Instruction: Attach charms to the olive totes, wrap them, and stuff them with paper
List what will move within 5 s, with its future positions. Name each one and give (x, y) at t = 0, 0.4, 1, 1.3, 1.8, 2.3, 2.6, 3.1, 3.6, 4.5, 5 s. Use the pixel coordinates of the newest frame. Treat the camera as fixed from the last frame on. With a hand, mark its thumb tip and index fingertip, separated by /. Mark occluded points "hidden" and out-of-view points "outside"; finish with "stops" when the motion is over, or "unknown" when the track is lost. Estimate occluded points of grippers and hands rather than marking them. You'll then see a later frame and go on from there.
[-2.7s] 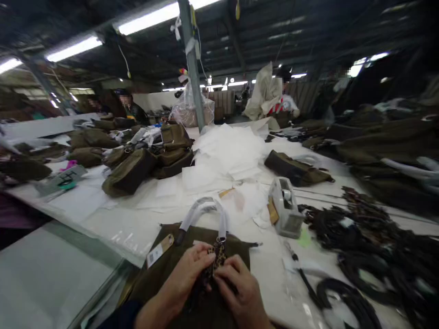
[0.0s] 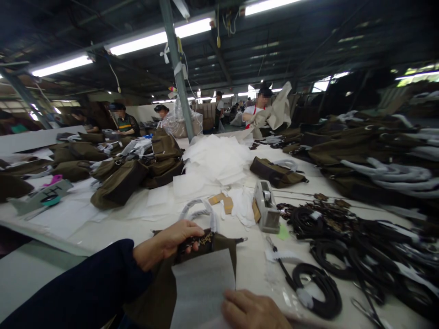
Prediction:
olive tote with white-wrapped handles: (180, 272) (180, 272) (180, 272) (180, 272) (174, 269) (170, 247) (187, 239) stops
leopard-pattern charm with metal clasp: (195, 242) (193, 241) (197, 258) (197, 259) (196, 265) (203, 257) (207, 258) (208, 255) hidden hidden hidden
white foam wrapping sheet: hidden hidden (194, 293) (201, 290) (196, 290) (196, 288) (197, 281) (191, 281) (184, 268) (181, 254) (178, 254)
left hand: (206, 232)/(204, 238) (205, 233)/(204, 238) (207, 244)/(207, 247) (206, 247)/(208, 248) (205, 256)/(206, 255) (210, 255)/(213, 250) (217, 251)/(216, 248) (214, 249)/(211, 245) (208, 251)/(209, 256) (171, 265)/(174, 270) (201, 274)/(214, 265)

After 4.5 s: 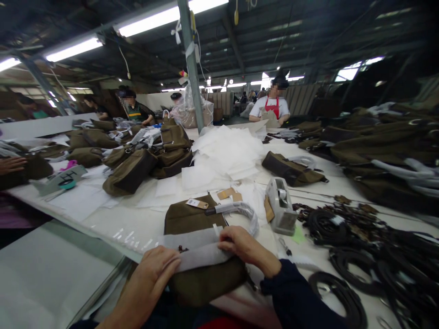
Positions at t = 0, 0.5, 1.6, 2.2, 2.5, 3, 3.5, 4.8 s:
left hand: (180, 263)/(183, 268) (211, 274)/(224, 265) (211, 266)/(219, 263) (214, 257)/(218, 256) (215, 258)/(216, 263) (216, 256)/(220, 259) (215, 271)/(221, 266) unknown
right hand: (219, 248)/(221, 250) (216, 250)/(220, 254) (216, 247)/(218, 251) (220, 254)/(221, 259) (230, 268)/(221, 261) (224, 274)/(219, 256) (228, 275)/(222, 262) (292, 209)/(290, 210)

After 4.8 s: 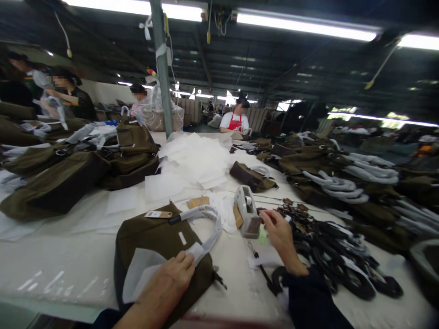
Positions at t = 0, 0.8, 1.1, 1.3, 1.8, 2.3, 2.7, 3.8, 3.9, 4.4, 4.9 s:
piece of clear tape: hidden (258, 218) (257, 230) (254, 230) (190, 255) (192, 256) (192, 256) (195, 257) (197, 256) hidden hidden
right hand: (260, 215)/(257, 216) (260, 219)/(261, 224) (255, 227)/(259, 234) (253, 226)/(257, 232) (190, 251)/(196, 258) (194, 258)/(195, 265) (195, 259)/(197, 266) (203, 266)/(203, 261) (204, 261)/(200, 253) (201, 251)/(196, 247) (180, 271)/(176, 259)

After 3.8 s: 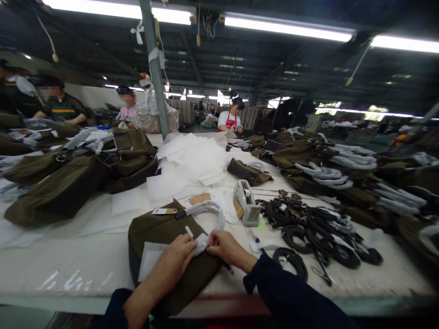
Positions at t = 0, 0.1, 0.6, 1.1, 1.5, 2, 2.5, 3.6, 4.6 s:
olive tote with white-wrapped handles: (174, 253) (174, 253) (174, 253) (174, 253) (174, 253) (174, 253) (174, 253) hidden (168, 245)
white foam wrapping sheet: (168, 258) (168, 258) (168, 259) (170, 264) (167, 269) (166, 272) (162, 279) (177, 275) (184, 253)
left hand: (195, 251)/(201, 253) (195, 252)/(201, 253) (194, 256)/(201, 257) (168, 256)/(171, 251) (160, 260)/(164, 261) (151, 270)/(154, 275) (150, 291)/(147, 300) (171, 284)/(169, 269) (188, 253)/(179, 246)
right hand: (212, 253)/(212, 248) (213, 248)/(208, 241) (209, 239)/(203, 237) (193, 257)/(188, 247) (175, 264)/(176, 256) (180, 261)/(181, 260) (177, 270)/(179, 273) unknown

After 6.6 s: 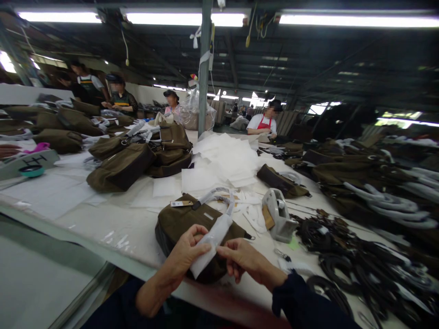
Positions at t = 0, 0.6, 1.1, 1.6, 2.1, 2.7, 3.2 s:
olive tote with white-wrapped handles: (196, 236) (196, 236) (196, 236) (200, 235) (219, 217) (219, 236) (221, 233)
white foam wrapping sheet: (211, 246) (211, 243) (215, 240) (215, 242) (252, 238) (260, 242) (266, 245)
left hand: (213, 245)/(207, 236) (212, 241)/(207, 234) (208, 234)/(205, 230) (177, 216)/(169, 210) (187, 229)/(171, 209) (197, 241)/(184, 207) (192, 222)/(197, 210)
right hand: (219, 248)/(224, 260) (219, 244)/(213, 240) (229, 250)/(220, 242) (241, 240)/(240, 242) (276, 222)/(273, 212) (281, 233)/(278, 222) (288, 220)/(282, 218)

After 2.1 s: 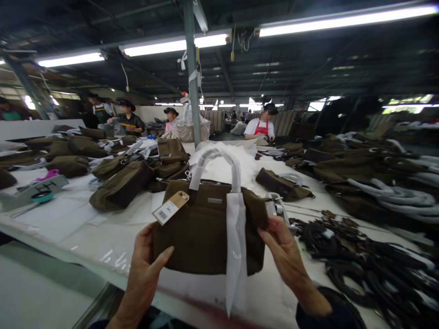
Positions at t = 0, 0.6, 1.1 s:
olive tote with white-wrapped handles: (209, 228) (209, 249) (209, 245)
white foam wrapping sheet: (236, 249) (242, 253) (247, 256)
left hand: (170, 244)/(157, 225) (174, 256)/(168, 222) (172, 237)/(179, 224)
right hand: (259, 230)/(258, 219) (269, 241)/(268, 229) (269, 227)/(264, 225)

